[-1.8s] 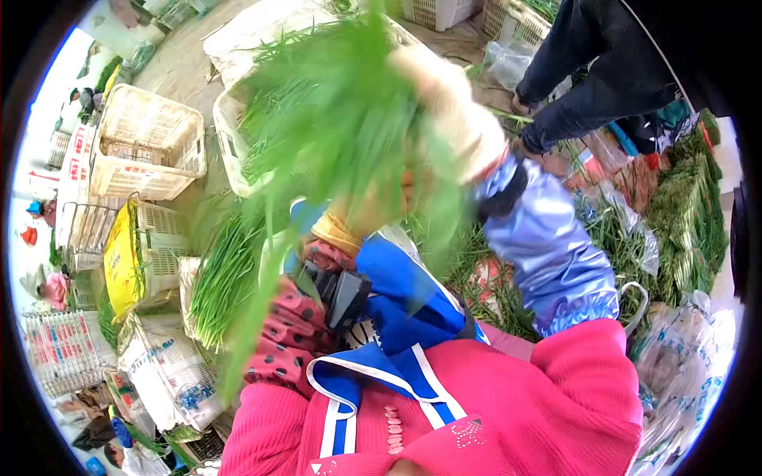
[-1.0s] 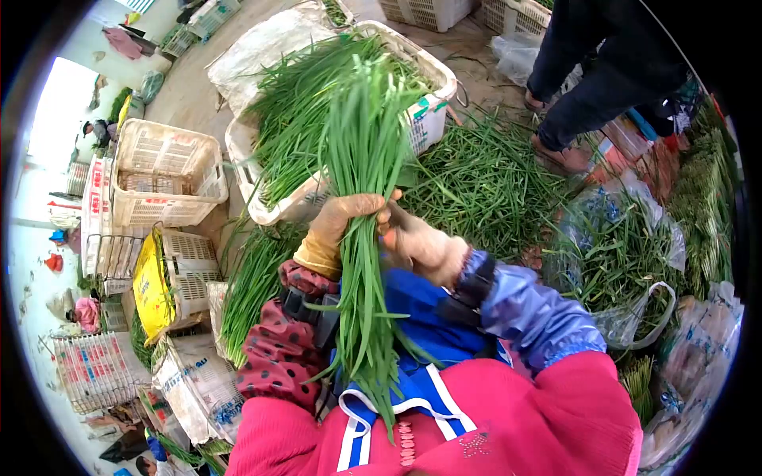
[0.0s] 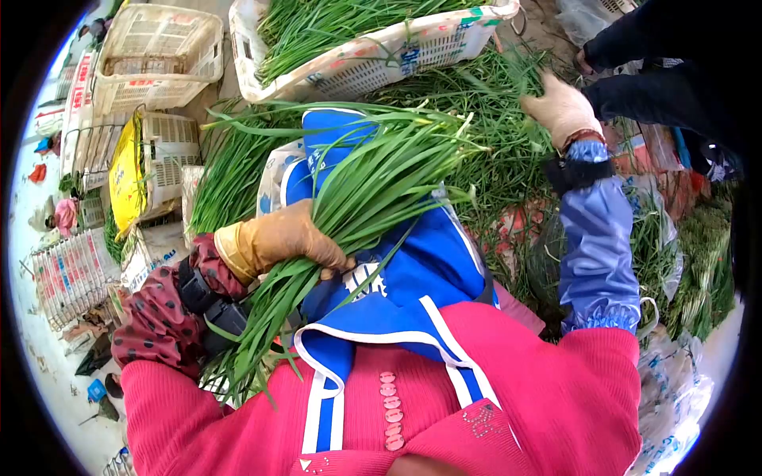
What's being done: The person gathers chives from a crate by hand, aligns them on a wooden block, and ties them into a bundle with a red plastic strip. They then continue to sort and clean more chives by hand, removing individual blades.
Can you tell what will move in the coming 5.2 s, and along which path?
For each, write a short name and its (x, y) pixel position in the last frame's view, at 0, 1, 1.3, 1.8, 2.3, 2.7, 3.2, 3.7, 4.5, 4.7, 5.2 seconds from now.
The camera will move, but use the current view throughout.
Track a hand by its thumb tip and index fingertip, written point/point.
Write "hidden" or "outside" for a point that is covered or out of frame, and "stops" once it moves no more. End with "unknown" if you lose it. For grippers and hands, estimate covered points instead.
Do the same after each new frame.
bunch of green chives: (351, 208) (382, 190) (369, 194) (366, 209) (371, 177) (358, 152) (362, 158) (361, 154) (360, 149) (358, 146) (351, 138)
left hand: (343, 267)/(360, 247) (310, 226)/(330, 170) (305, 231)/(322, 175) (302, 227)/(328, 182) (315, 225)/(316, 178) (327, 213)/(304, 165) (331, 219)/(303, 170) unknown
right hand: (521, 96)/(538, 82) (484, 149)/(480, 135) (507, 117)/(508, 90) (451, 210)/(422, 146) (531, 87)/(523, 92) (394, 161)/(404, 138) (508, 80)/(512, 77) (431, 124)/(424, 104) (440, 153)/(438, 147) (499, 117)/(498, 109) (406, 143)/(414, 133)

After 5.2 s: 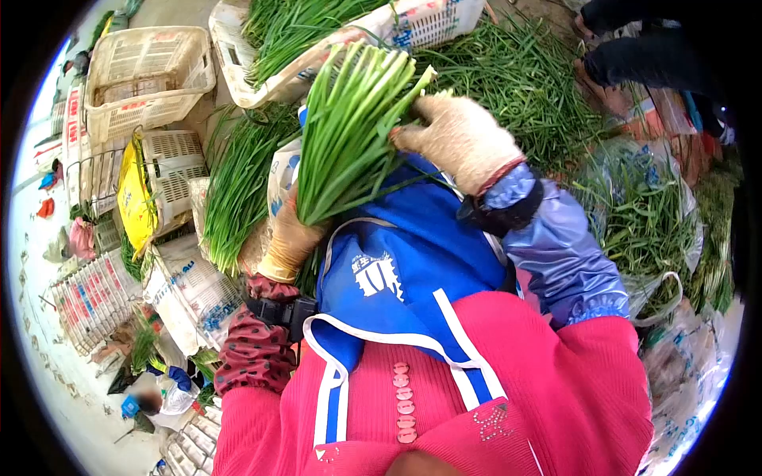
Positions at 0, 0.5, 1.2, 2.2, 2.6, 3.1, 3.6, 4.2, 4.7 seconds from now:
bunch of green chives: (349, 133) (359, 137) (350, 146) (371, 150) (367, 151) (369, 155) (356, 180) (367, 185) (372, 197)
left hand: (331, 204)/(327, 171) (337, 207)/(318, 169) (339, 213)/(302, 170) (334, 216)/(313, 172) (334, 216)/(312, 175) (332, 216)/(315, 176) (318, 215)/(316, 178) (315, 214)/(326, 179) (309, 222)/(329, 199)
right hand: (405, 134)/(414, 121) (450, 195)/(430, 181) (503, 189)/(458, 149) (575, 168)/(518, 116) (418, 95)/(411, 70) (549, 22)/(554, 17) (402, 115)/(401, 100) (427, 120)/(404, 107) (453, 111)/(457, 98)

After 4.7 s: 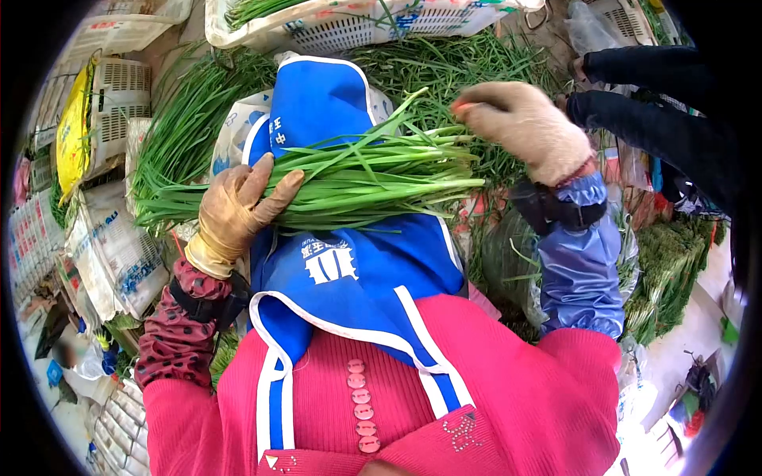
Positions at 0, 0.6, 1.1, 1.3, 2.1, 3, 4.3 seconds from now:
bunch of green chives: (345, 181) (324, 191) (343, 189) (341, 174) (322, 111) (302, 109) (365, 132)
left hand: (264, 194)/(299, 174) (261, 201)/(305, 183) (264, 199)/(309, 183) (263, 204)/(282, 165) (261, 225)/(290, 212) (254, 213)/(305, 203) (314, 223)/(331, 182)
right hand: (466, 116)/(467, 103) (489, 114)/(493, 100) (420, 117)/(393, 99) (429, 126)/(417, 113) (428, 42)/(421, 28) (489, 40)/(480, 36) (484, 66)/(429, 25)

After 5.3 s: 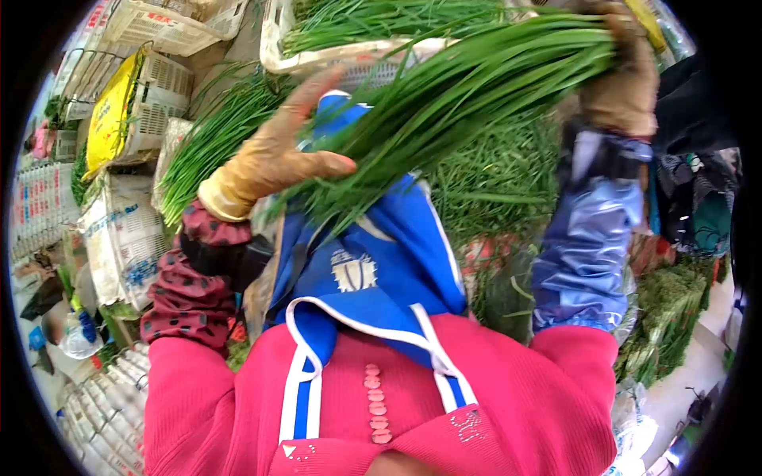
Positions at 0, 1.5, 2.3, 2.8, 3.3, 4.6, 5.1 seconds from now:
bunch of green chives: (464, 101) (315, 98) (168, 181) (226, 144) (209, 147) hidden hidden
left hand: (349, 179)/(343, 77) (218, 96)/(230, 57) (174, 217)/(180, 201) (196, 227)/(213, 213) (202, 202)/(220, 188) (147, 61)/(149, 38) (150, 66)/(149, 43)
right hand: (629, 25)/(613, 10) (170, 98)/(212, 3) (160, 169)/(140, 160) (179, 184)/(172, 179) (297, 34)/(287, 14) (319, 47)/(307, 47) (306, 60)/(311, 52)

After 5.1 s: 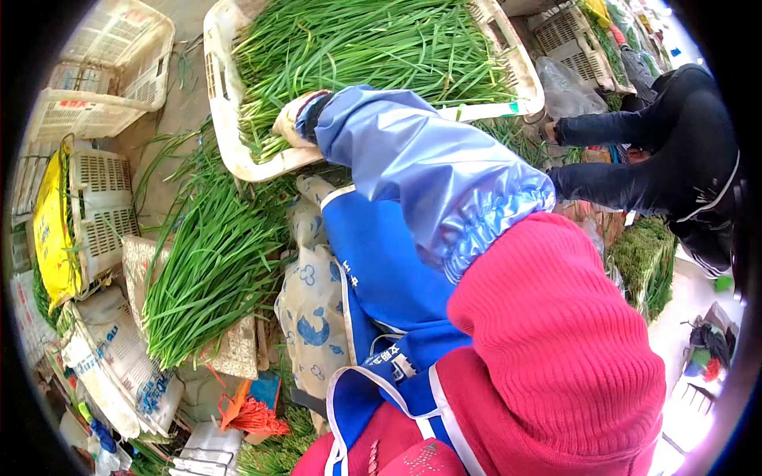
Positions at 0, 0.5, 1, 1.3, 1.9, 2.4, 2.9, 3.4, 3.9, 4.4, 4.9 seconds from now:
bunch of green chives: hidden hidden hidden hidden hidden hidden hidden hidden hidden (312, 108) (316, 85)
left hand: (116, 335)/(82, 298) (118, 357)/(78, 322) unknown
right hand: (286, 154)/(283, 135) (301, 136)/(276, 125) (198, 385)/(105, 319) (198, 403)/(89, 323) (239, 452)/(107, 391) (302, 443)/(167, 414) unknown

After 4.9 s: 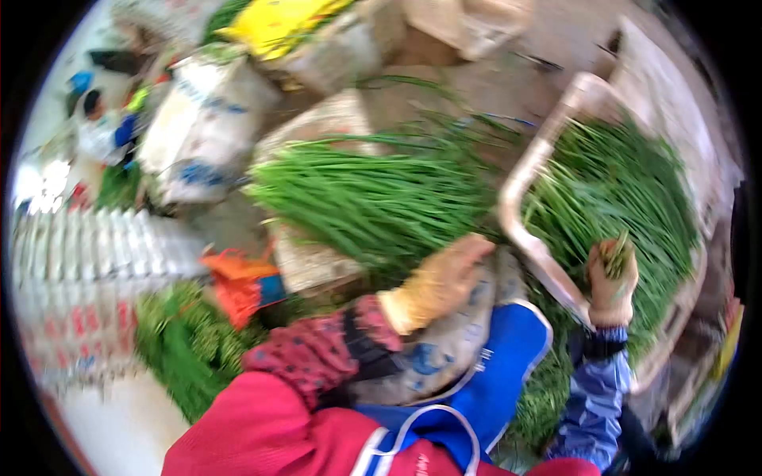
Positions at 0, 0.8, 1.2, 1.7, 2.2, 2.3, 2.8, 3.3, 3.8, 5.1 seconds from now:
bunch of green chives: (613, 256) (686, 332) hidden outside hidden hidden (717, 301) (691, 300) hidden (486, 475)
left hand: (475, 270)/(486, 246) (554, 240)/(580, 219) (584, 315)/(595, 284) outside outside unknown
right hand: (602, 241)/(605, 239) (708, 331)/(719, 314) unknown

